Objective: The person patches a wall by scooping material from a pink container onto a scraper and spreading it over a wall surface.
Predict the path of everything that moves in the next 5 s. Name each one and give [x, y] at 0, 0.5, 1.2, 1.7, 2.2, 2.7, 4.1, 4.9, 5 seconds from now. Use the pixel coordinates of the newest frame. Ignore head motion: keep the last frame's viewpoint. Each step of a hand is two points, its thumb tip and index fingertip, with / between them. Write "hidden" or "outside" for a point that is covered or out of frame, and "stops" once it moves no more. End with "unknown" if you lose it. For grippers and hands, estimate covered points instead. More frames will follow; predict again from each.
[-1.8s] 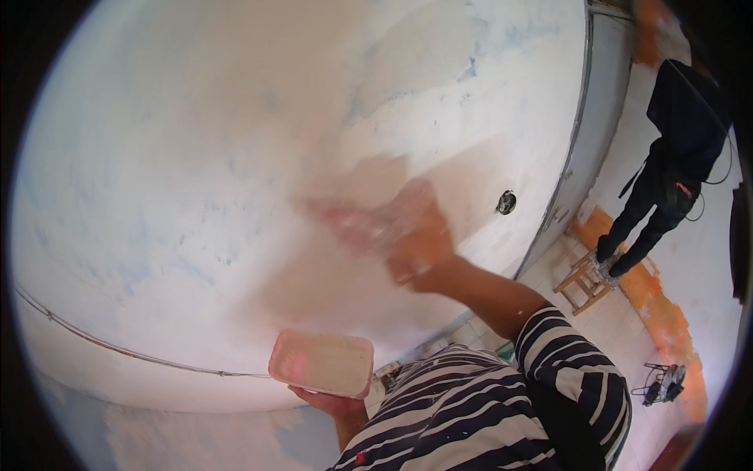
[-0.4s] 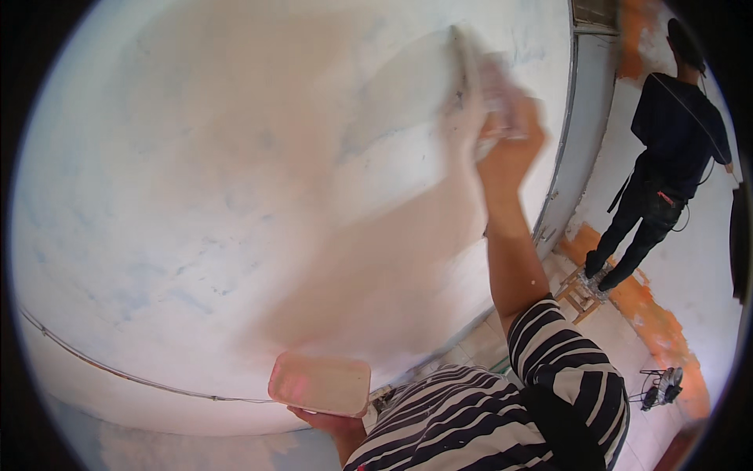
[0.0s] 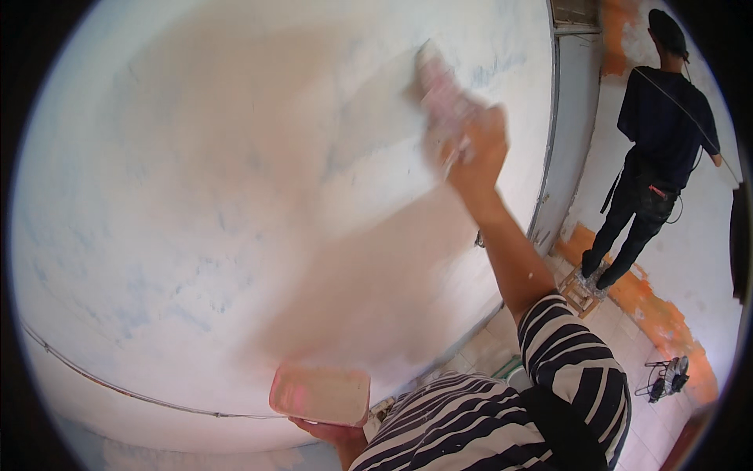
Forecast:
pink plastic container: [320, 394] [318, 398] [321, 400] [321, 393] [320, 397] [328, 397] [243, 331] [244, 350] [246, 356]
red putty scraper: [445, 97] [401, 175] [413, 151] [436, 88] [408, 156] [462, 145] [312, 349] [307, 345] [314, 330]
left hand: [290, 409]/[304, 377] [288, 410]/[302, 377] [290, 409]/[307, 378] [290, 408]/[306, 377] [288, 410]/[305, 376] [295, 412]/[312, 380] [207, 351]/[223, 318] [207, 371]/[220, 340] [208, 376]/[220, 344]
right hand: [452, 136]/[446, 112] [429, 184]/[415, 160] [440, 160]/[419, 147] [448, 136]/[436, 103] [449, 162]/[428, 146] [471, 174]/[460, 157] [339, 357]/[340, 355] [330, 354]/[320, 339] [334, 339]/[324, 332]

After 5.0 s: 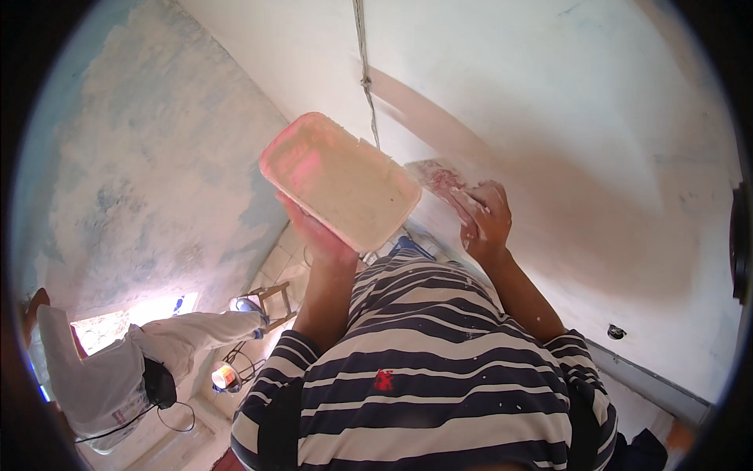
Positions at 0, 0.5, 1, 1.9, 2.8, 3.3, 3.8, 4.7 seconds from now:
pink plastic container: [339, 181] [412, 175] [403, 190] [435, 190] [439, 179] [457, 213] [421, 204] [385, 200]
red putty scraper: [444, 185] [508, 189] [470, 181] [501, 192] [502, 211] [538, 240] [692, 264] [673, 273]
left hand: [277, 194]/[308, 157] [350, 150]/[384, 133] [359, 154]/[394, 146] [390, 150]/[425, 148] [402, 144]/[434, 142] [418, 196]/[445, 182] [394, 194]/[418, 184] [357, 192]/[380, 192]
right hand: [461, 207]/[456, 194] [537, 202]/[535, 168] [494, 180]/[470, 151] [510, 180]/[491, 156] [510, 193]/[484, 169] [557, 247]/[559, 210] [677, 268]/[691, 271] [625, 243]/[648, 242]

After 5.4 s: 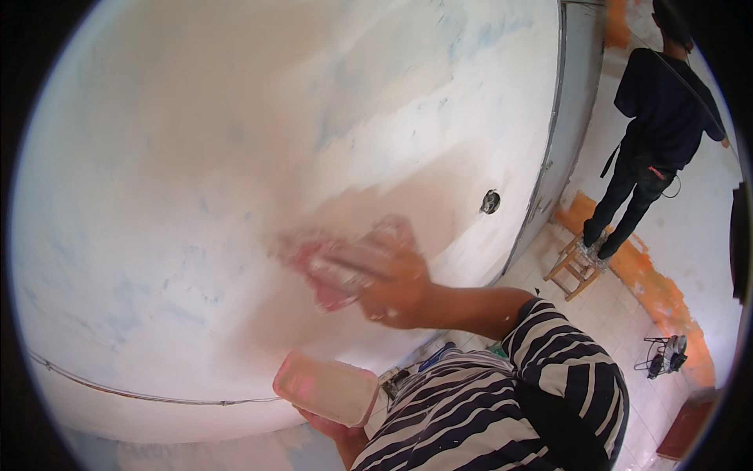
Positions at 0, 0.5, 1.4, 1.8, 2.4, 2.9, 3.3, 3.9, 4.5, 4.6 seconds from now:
pink plastic container: [326, 389] [333, 388] [330, 387] [320, 384] [317, 378] [317, 374] [314, 375] [317, 375] [325, 366] [325, 367]
red putty scraper: [321, 266] [451, 164] [470, 140] [402, 218] [487, 88] [443, 101] [460, 92] [430, 139] [472, 62] [411, 114]
left hand: [296, 386]/[319, 379] [299, 387]/[324, 379] [295, 387]/[318, 386] [288, 385]/[310, 387] [289, 378]/[313, 377] [289, 372]/[316, 369] [284, 376]/[307, 370] [287, 375]/[309, 371] [299, 365]/[324, 366] [299, 366]/[324, 364]
right hand: [360, 262]/[354, 244] [452, 179]/[454, 156] [463, 184]/[455, 166] [420, 205]/[411, 193] [483, 121]/[478, 115] [443, 142]/[446, 112] [460, 128]/[462, 120] [444, 163]/[437, 142] [478, 96]/[475, 77] [439, 137]/[426, 121]

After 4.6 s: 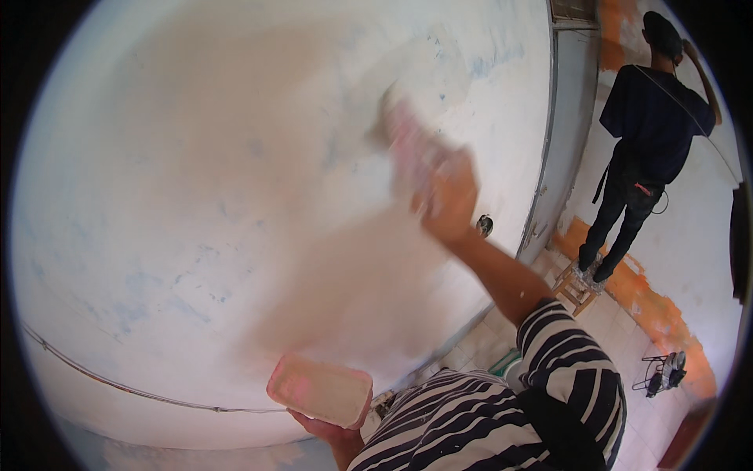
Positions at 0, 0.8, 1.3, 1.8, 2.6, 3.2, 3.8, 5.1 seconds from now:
pink plastic container: [319, 391] [311, 397] [312, 397] [322, 403] [325, 406] [326, 394] [322, 392] [368, 401]
red putty scraper: [408, 139] [479, 113] [427, 166] [496, 147] [417, 240] [489, 128] [416, 118] [486, 317]
left hand: [292, 388]/[318, 388] [282, 399]/[305, 387] [284, 397]/[307, 394] [290, 404]/[314, 394] [292, 408]/[317, 390] [295, 397]/[318, 379] [292, 396]/[312, 372] [329, 457]/[319, 406]
right hand: [436, 162]/[423, 145] [477, 148]/[481, 122] [439, 201]/[432, 176] [485, 176]/[488, 152] [433, 249]/[425, 244] [488, 165]/[486, 143] [449, 139]/[441, 121] [520, 306]/[510, 311]

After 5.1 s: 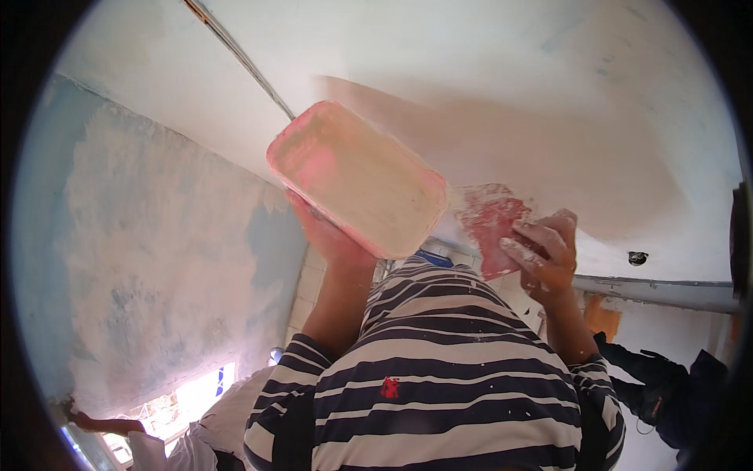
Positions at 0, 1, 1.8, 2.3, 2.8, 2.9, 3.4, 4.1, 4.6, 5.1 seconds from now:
pink plastic container: [356, 180] [385, 213] [386, 204] [387, 249] [286, 352] [289, 359] [320, 392] [384, 382] [393, 387] [389, 379]
red putty scraper: [491, 225] [464, 226] [462, 244] [506, 235] [718, 177] hidden hidden hidden hidden hidden
left hand: [287, 191]/[321, 151] [314, 228]/[342, 175] [320, 232]/[356, 178] [318, 247]/[347, 211] [246, 362]/[254, 333] [249, 368]/[260, 337] [275, 397]/[288, 365] [336, 408]/[357, 368] [345, 419]/[364, 370] [339, 412]/[362, 363]
right hand: [514, 251]/[507, 243] [493, 233]/[474, 196] [491, 237]/[466, 206] [554, 210]/[546, 166] [723, 225]/[730, 198] unknown

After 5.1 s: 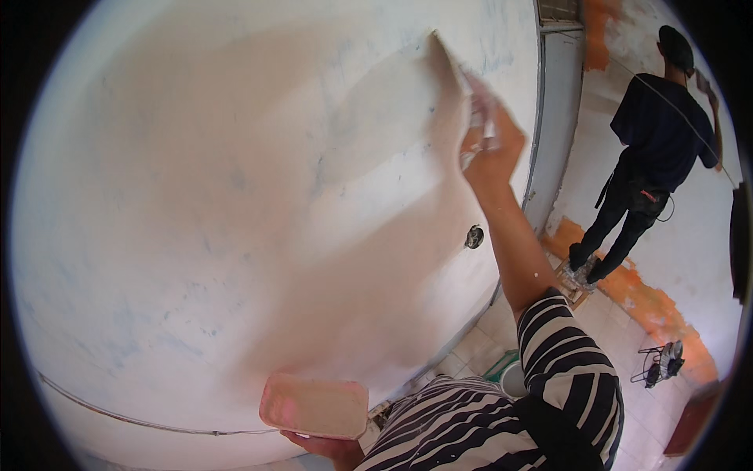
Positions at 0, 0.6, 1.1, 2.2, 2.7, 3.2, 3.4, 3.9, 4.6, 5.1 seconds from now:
pink plastic container: [314, 406] [310, 413] [308, 410] [302, 415] [303, 418] [302, 419] [298, 431] [272, 430] [270, 431] [265, 436]
red putty scraper: [461, 85] [383, 202] [415, 132] [314, 309] [342, 237] [375, 169] [305, 347] [281, 316] [359, 173] [286, 249]
left hand: [282, 426]/[294, 393] [282, 432]/[293, 399] [277, 429]/[288, 397] [271, 435]/[281, 403] [272, 435]/[280, 407] [271, 439]/[280, 409] [267, 449]/[278, 419] [245, 446]/[256, 417] [242, 444]/[253, 419] [237, 445]/[250, 422]
right hand: [454, 144]/[453, 111] [422, 206]/[413, 184] [416, 188]/[408, 167] [353, 296]/[331, 293] [361, 273]/[352, 254] [381, 230]/[375, 211] [337, 335]/[320, 327] [325, 304]/[326, 279] [361, 216]/[358, 201] [316, 288]/[305, 276]

